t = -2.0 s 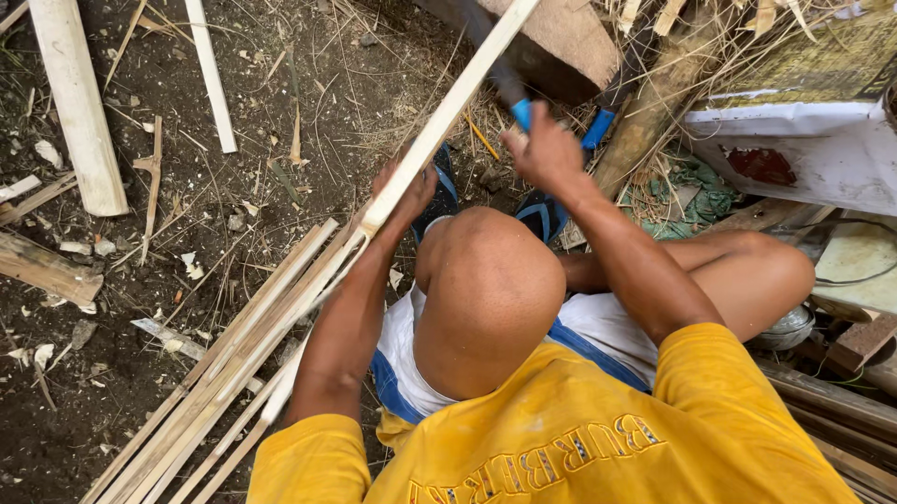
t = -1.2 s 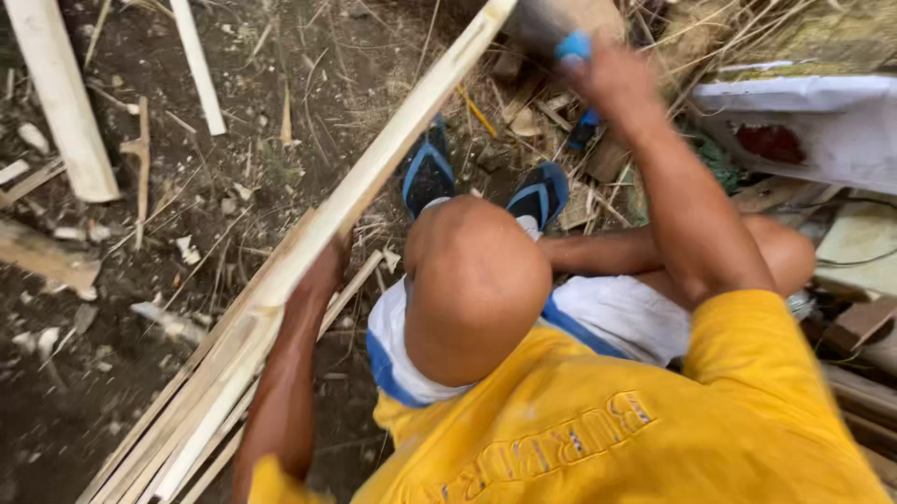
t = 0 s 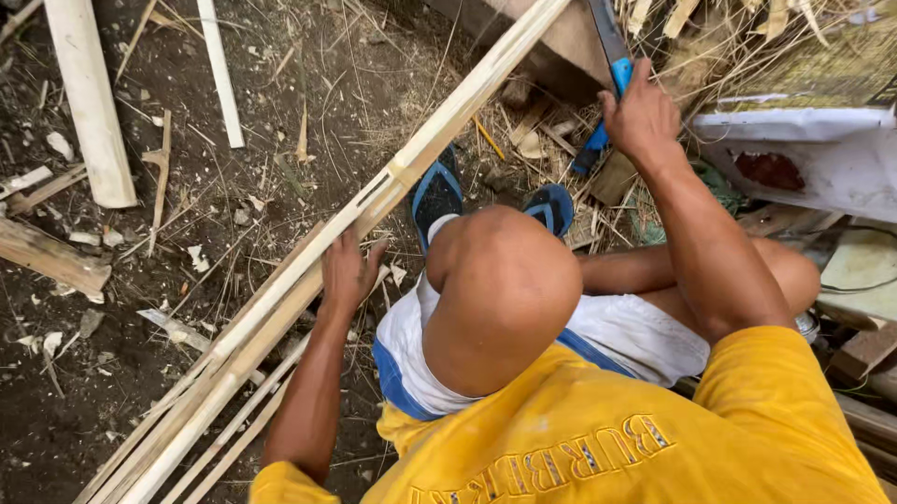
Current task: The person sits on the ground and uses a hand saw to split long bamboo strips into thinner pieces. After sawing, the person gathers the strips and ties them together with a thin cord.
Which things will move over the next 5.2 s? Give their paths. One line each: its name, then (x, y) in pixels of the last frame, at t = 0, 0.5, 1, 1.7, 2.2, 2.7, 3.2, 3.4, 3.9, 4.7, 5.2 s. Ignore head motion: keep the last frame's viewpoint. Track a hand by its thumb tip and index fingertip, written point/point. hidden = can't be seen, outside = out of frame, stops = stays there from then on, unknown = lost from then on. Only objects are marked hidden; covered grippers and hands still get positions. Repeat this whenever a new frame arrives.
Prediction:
machete with blue handle: (607, 31) (614, 39) (565, 31) (508, 52) (429, 152) (629, 26) (633, 55) (643, 65) (699, 54) (583, 70) (635, 93)
long tan bamboo strip: (343, 245) (331, 247) (316, 266) (320, 262) (307, 288) (313, 266) (332, 179) (332, 179) (332, 179) (332, 179) (343, 169)
pale bamboo strip with frayed end: (392, 179) (387, 169) (368, 208) (365, 212) (346, 240) (321, 252) (401, 106) (394, 88) (561, 26) (725, 21) (725, 21)
left hand: (380, 242)/(356, 232) (451, 168)/(419, 111) (400, 206)/(383, 189) (407, 189)/(387, 184) (369, 219)/(361, 219) (322, 253)/(302, 243) (496, 106)/(486, 39) (473, 88)/(465, 67) (504, 84)/(506, 78) outside (379, 128)/(362, 91)
right hand: (605, 94)/(641, 74) (605, 87)/(631, 85) (591, 80)/(618, 79) (549, 104)/(578, 105) (537, 141)/(558, 126) (622, 76)/(653, 67) (606, 125)/(589, 144) (613, 142)/(592, 159) (655, 152)/(644, 125) (576, 145)/(572, 166) (600, 137)/(592, 155)

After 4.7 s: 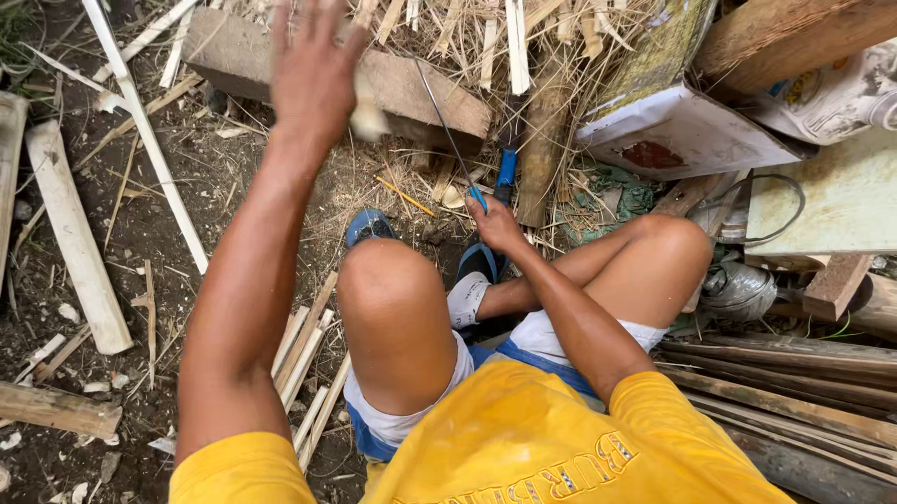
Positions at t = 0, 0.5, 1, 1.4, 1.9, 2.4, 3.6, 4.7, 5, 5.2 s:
machete with blue handle: (451, 140) (496, 145) (448, 140) (332, 228) (429, 126) (456, 116) (357, 194) (336, 229) (337, 228) (417, 119)
long tan bamboo strip: (301, 329) (256, 284) (288, 286) (307, 285) (313, 307) (296, 324) (306, 306) (295, 311) (288, 321) (278, 337)
left hand: (343, 61)/(371, 34) (293, 238)/(270, 213) (321, 253)/(305, 223) (335, 241)/(334, 242) (334, 286)/(327, 271) (314, 304)/(313, 293) (336, 269)/(320, 251) (323, 270)/(332, 272) (315, 291)/(325, 287) (303, 310)/(304, 302)
right hand: (468, 199)/(477, 216) (483, 188)/(486, 203) (452, 178)/(461, 167) (403, 221)/(423, 197) (449, 152)/(476, 153) (460, 140)/(490, 131) (412, 225)/(430, 205) (413, 237)/(410, 206) (406, 242)/(426, 223) (437, 154)/(462, 155)

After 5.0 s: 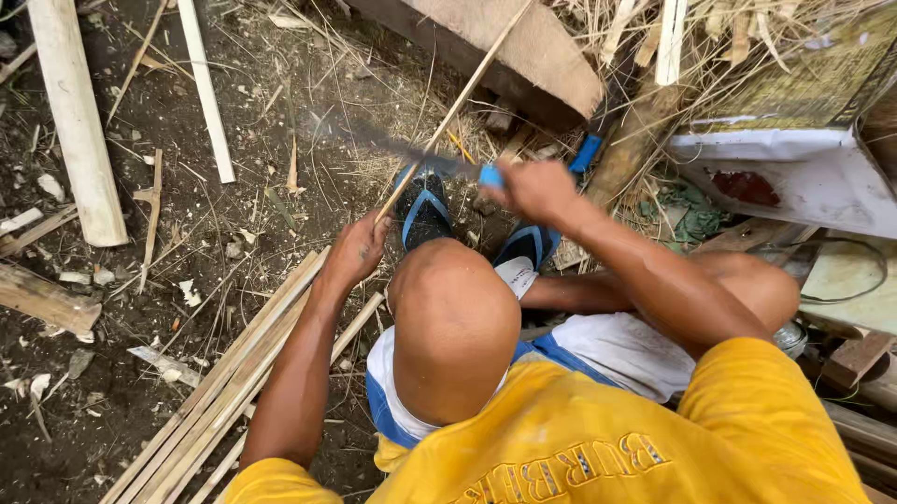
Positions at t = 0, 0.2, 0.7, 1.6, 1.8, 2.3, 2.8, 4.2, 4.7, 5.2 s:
machete with blue handle: (418, 154) (545, 52) (526, 55) (495, 132) (555, 86) (561, 83) (507, 93) (413, 188) (660, 34) (506, 79)
long tan bamboo strip: (357, 245) (336, 257) (303, 250) (168, 68) (304, 73) (385, 204) (381, 240) (368, 238) (344, 268) (373, 246)
left hand: (382, 218)/(389, 215) (359, 233)/(359, 223) (380, 228)/(371, 202) (357, 157)/(342, 123) (346, 187)/(327, 158) (409, 191)/(406, 155) (406, 208)/(403, 212) (401, 196)/(391, 210) (369, 255)/(357, 255) (405, 220)/(403, 217)
right hand: (489, 191)/(513, 175) (554, 101)/(577, 109) (543, 114)/(570, 109) (528, 199)/(547, 191) (553, 163)/(574, 164) (577, 158)/(592, 143) (531, 135)/(560, 136) (504, 196)/(526, 177) (633, 72)/(649, 91) (534, 133)/(561, 132)

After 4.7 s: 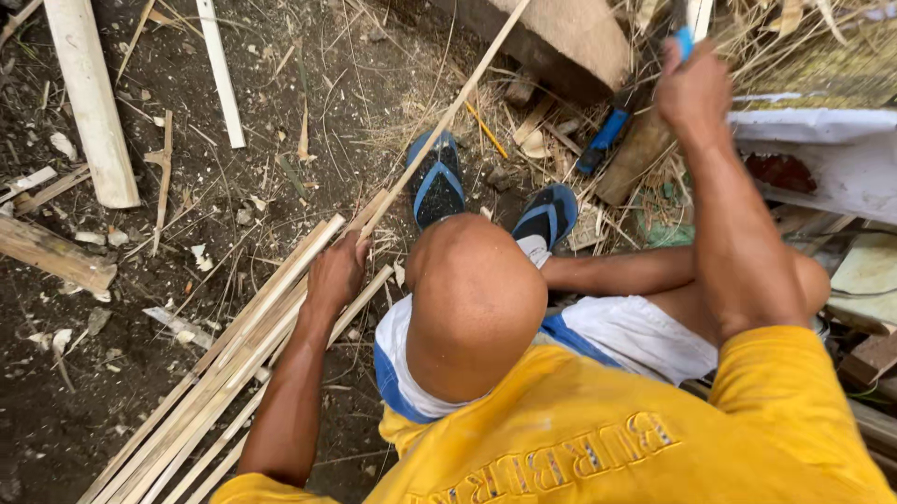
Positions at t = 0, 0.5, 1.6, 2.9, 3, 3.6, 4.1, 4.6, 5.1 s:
machete with blue handle: (680, 17) (515, 61) (611, 17) (635, 28) (521, 93) (595, 58) (560, 61) (717, 31) (658, 98)
long tan bamboo strip: (343, 252) (374, 231) (343, 238) (356, 237) (371, 231) (402, 200) (386, 209) (369, 225) (393, 202)
left hand: (369, 239)/(358, 239) (406, 206)/(405, 202) (368, 224)/(364, 206) (373, 236)/(374, 220) (389, 213)/(393, 190) (465, 148)/(458, 105) (410, 191)/(411, 174) (369, 231)/(372, 226) (415, 170)/(417, 193)
right hand: (648, 58)/(664, 79) (542, 120)/(570, 119) (606, 73)/(630, 81) (628, 86)/(654, 94) (560, 149)/(588, 135) (602, 118)/(625, 125) (587, 124)/(618, 125) (703, 59)/(714, 80) (637, 138)/(632, 139)

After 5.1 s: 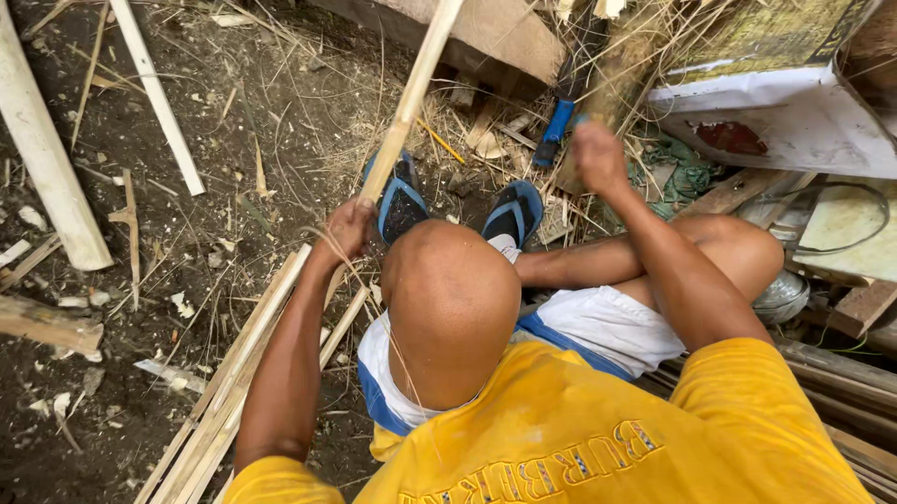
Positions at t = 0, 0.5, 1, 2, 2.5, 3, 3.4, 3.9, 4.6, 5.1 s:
machete with blue handle: (591, 91) (413, 164) (592, 40) (624, 7) (427, 133) (549, 58) (396, 168) (465, 78) (547, 21) (542, 44)
long tan bamboo strip: (353, 231) (381, 219) (341, 267) (322, 277) (330, 262) (300, 286) (337, 258) (333, 268) (317, 273) (332, 237)
left hand: (368, 197)/(376, 218) (407, 181)/(410, 204) (347, 256)/(353, 267) (340, 272)/(326, 260) (364, 223)/(343, 224) (324, 272)/(309, 256) (370, 212)/(363, 218) (351, 244)/(362, 234) (344, 253)/(335, 238) (386, 178)/(374, 174)
right hand: (579, 132)/(576, 134) (502, 169)/(521, 152) (584, 78)/(606, 86) (604, 53)/(626, 51) (495, 164)/(516, 153) (556, 100)/(587, 100) (464, 190)/(487, 173) (501, 110)/(533, 105) (559, 63)/(578, 80) (546, 86)/(564, 89)

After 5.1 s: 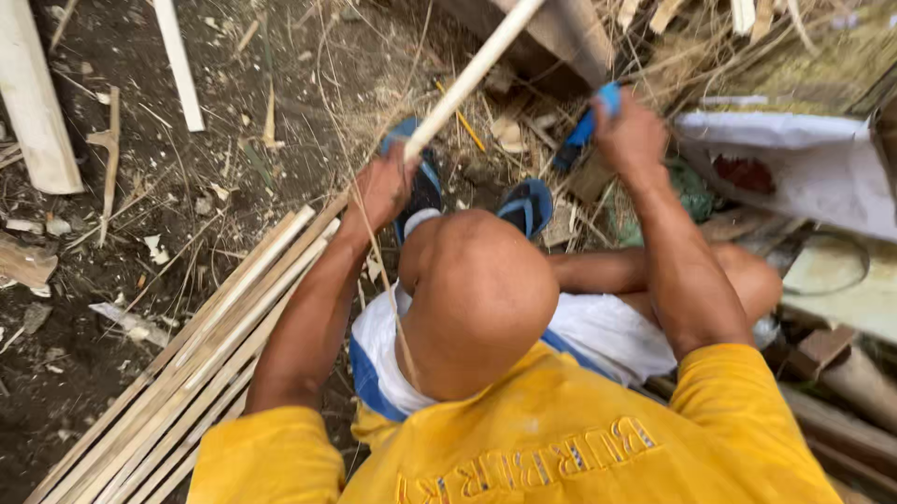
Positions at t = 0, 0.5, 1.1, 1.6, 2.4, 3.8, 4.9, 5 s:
machete with blue handle: (600, 59) (447, 71) (358, 104) (347, 98) (365, 87) (440, 35) (444, 163) (566, 62)
long tan bamboo strip: (357, 210) (231, 305) (188, 380) (216, 377) stops
narrow white bamboo strip: (178, 63) (178, 63) (178, 63) (178, 63) (178, 63) (344, 29) (514, 94) (495, 116)
left hand: (417, 161)/(404, 155) (331, 253)/(324, 256) (285, 234)/(290, 242) (348, 184)/(361, 183) (227, 111)/(169, 100) (339, 116)/(345, 122) (439, 193)/(439, 216) (420, 208)/(420, 232)
right hand: (595, 101)/(610, 107) (498, 143)/(520, 135) (423, 162)/(444, 154) (415, 161)/(436, 156) (425, 158)/(444, 160) (471, 143)/(493, 115) (538, 190)/(558, 181) (588, 119)/(611, 124)

